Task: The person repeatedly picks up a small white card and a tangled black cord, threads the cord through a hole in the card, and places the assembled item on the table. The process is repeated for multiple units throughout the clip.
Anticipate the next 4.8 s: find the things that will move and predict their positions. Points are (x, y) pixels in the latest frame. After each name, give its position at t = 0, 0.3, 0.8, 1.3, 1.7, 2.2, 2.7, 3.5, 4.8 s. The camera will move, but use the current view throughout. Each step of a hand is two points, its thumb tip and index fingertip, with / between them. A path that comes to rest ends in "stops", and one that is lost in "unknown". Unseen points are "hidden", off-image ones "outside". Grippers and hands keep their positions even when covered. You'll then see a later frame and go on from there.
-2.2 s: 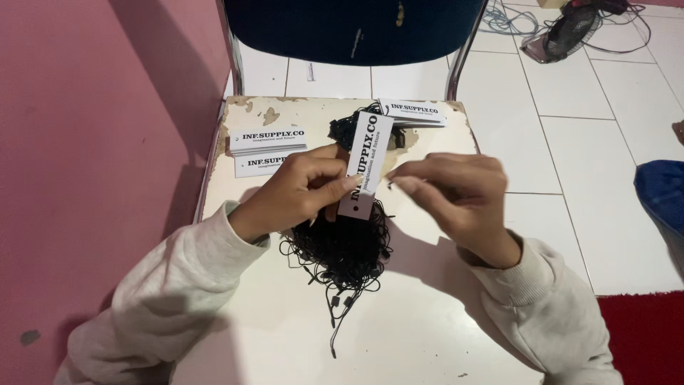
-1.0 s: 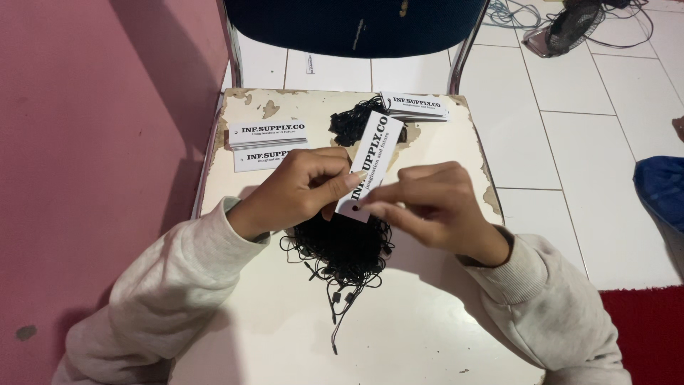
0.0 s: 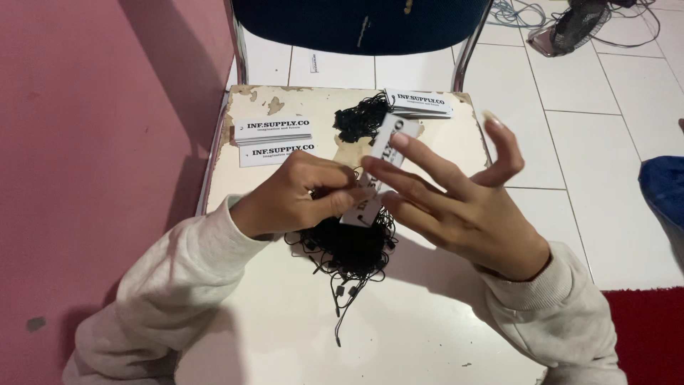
white printed tag card: (379, 170) (388, 189) (410, 158) (445, 80) (419, 98) (420, 103) stops
white printed tag card: (275, 153) (275, 153) (275, 153) (275, 153) (275, 153) (275, 153) (275, 153) (294, 178) (381, 266)
thin black cord: (361, 218) (359, 211) (373, 186) (385, 92) (381, 102) hidden hidden hidden hidden
left hand: (363, 197)/(343, 207) (347, 193)/(382, 170) (376, 221)/(393, 229) (368, 106)/(348, 115) (359, 120)/(355, 113) (315, 117)/(312, 99) (295, 169)/(294, 154) (299, 182)/(297, 160) (400, 247)/(386, 238)
right hand: (382, 185)/(397, 202) (385, 168)/(402, 178) (400, 180)/(423, 154) (436, 97)/(443, 70) (413, 107)/(418, 91) (414, 112)/(423, 82) (416, 112)/(429, 83) (423, 105)/(434, 85) (426, 177)/(437, 159)

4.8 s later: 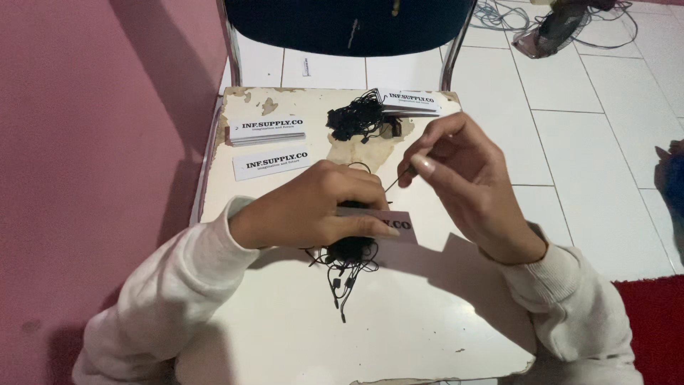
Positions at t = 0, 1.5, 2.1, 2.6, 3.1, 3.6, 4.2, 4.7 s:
white printed tag card: (369, 225) (336, 172) (338, 170) (318, 155) (328, 161) (338, 158) (344, 158) (349, 159)
thin black cord: (398, 180) (383, 170) (356, 197) (354, 181) (348, 184) (335, 200) (330, 214) hidden
left hand: (392, 234)/(379, 227) (343, 160)/(348, 163) (349, 160)/(357, 148) (343, 145)/(351, 126) (347, 151)/(359, 126) stops
right hand: (414, 166)/(425, 148) (407, 181)/(391, 185) (369, 197)/(349, 192) (372, 188)/(355, 185) (366, 191)/(351, 192) (353, 213)/(337, 209) (343, 221)/(327, 217) (338, 228)/(320, 223)

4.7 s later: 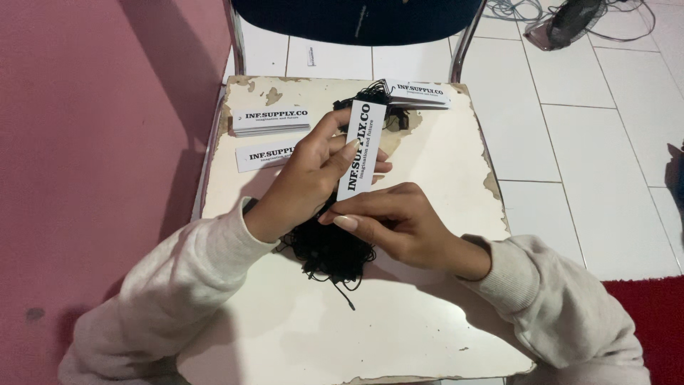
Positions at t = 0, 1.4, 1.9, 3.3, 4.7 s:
white printed tag card: (361, 152) (356, 158) (406, 138) (446, 116) (419, 128)
thin black cord: hidden (332, 205) hidden (393, 154) (374, 126)
left hand: (357, 143)/(368, 116) (350, 145)/(360, 114) (374, 175)/(389, 142) (380, 170)/(370, 189) (351, 139)/(341, 138)
right hand: (343, 222)/(325, 217) (397, 163)/(405, 137) (425, 132)/(436, 108) (459, 110)/(478, 71) (416, 158)/(416, 136)

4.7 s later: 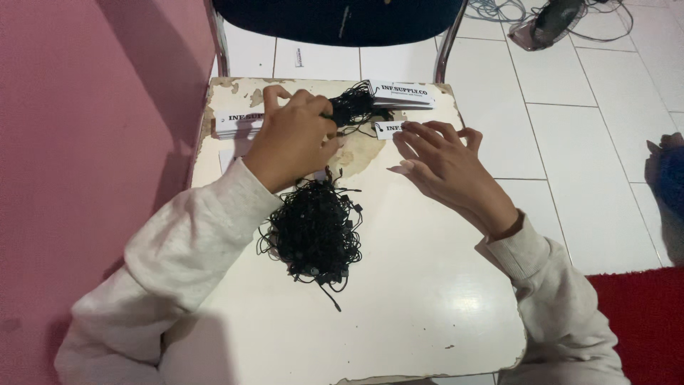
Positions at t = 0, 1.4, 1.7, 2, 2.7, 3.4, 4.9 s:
white printed tag card: (229, 161) (271, 155) (269, 145) (284, 160) (319, 254) (271, 287) (317, 163)
thin black cord: hidden hidden hidden (345, 187) (372, 224) hidden (340, 196)
left hand: (337, 141)/(327, 140) (285, 160)/(273, 142) (282, 142)/(279, 144) (311, 140)/(301, 141) (368, 194)/(352, 197) (332, 269)/(318, 272) (328, 114)/(325, 134)
right hand: (402, 160)/(402, 138) (421, 155)/(407, 133) (409, 167)/(400, 151) (347, 214)/(352, 214) (388, 220)/(382, 216) (344, 218)/(333, 213) (354, 188)/(357, 183)

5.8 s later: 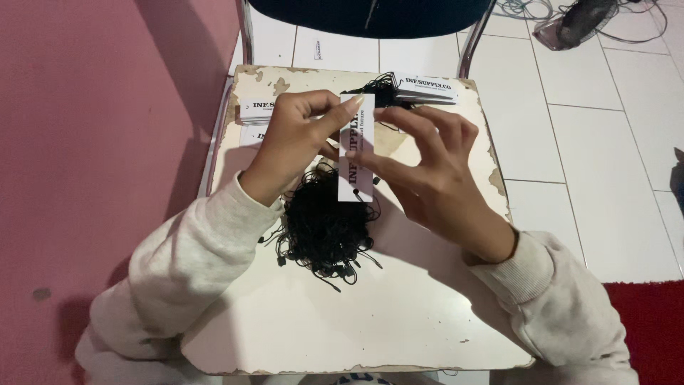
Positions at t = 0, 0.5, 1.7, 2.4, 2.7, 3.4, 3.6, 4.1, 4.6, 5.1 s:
white printed tag card: (356, 148) (429, 121) (443, 108) (426, 118) stops
white printed tag card: (254, 136) (254, 136) (254, 136) (254, 136) (254, 136) (254, 136) (254, 136) (254, 136) (311, 128) (278, 116)
thin black cord: (361, 197) (387, 166) (387, 122) (382, 134) stops
left hand: (360, 103)/(348, 129) (379, 159)/(386, 179) (369, 127)/(368, 155) (360, 134)/(359, 132) (297, 156)/(296, 153) (307, 162)/(305, 149) (310, 160)/(308, 144) (310, 161)/(306, 142) (324, 127)/(304, 137) (302, 86)/(283, 101)
right hand: (370, 157)/(352, 156) (422, 111)/(392, 119) (436, 131)/(423, 117) (424, 135)/(415, 121) (430, 132)/(422, 119) (429, 131)/(423, 127) (428, 131)/(423, 128) (423, 131)/(417, 129) (354, 224)/(346, 220) (280, 240)/(286, 257)

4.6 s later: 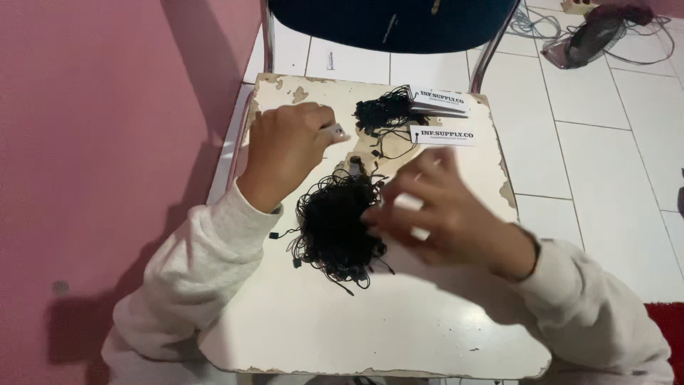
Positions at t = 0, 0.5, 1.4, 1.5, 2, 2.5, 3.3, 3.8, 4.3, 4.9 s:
white printed tag card: (333, 134) (311, 120) (344, 216) (356, 211) (373, 141) (369, 138) (368, 138) (417, 101) (441, 101) (480, 74)
thin black cord: hidden (292, 249) (418, 213) (432, 209) (415, 177) (388, 174) (384, 180) (389, 172) (395, 163) (417, 159)
left hand: (343, 133)/(323, 142) (327, 93)/(308, 107) (392, 196)/(352, 204) (398, 187)/(367, 200) (368, 98)/(366, 114) (362, 92)/(363, 113) (362, 93)/(362, 113) (413, 174)/(403, 177) (416, 182)/(412, 182) (411, 185)/(402, 212)
right hand: (371, 227)/(365, 223) (303, 239)/(307, 256) (388, 177)/(414, 202) (401, 180)/(408, 200) (410, 159)/(407, 181) (399, 182)/(404, 205) (391, 175)/(406, 194) (405, 137)/(416, 164) (413, 150)/(403, 164) (445, 129)/(448, 118)

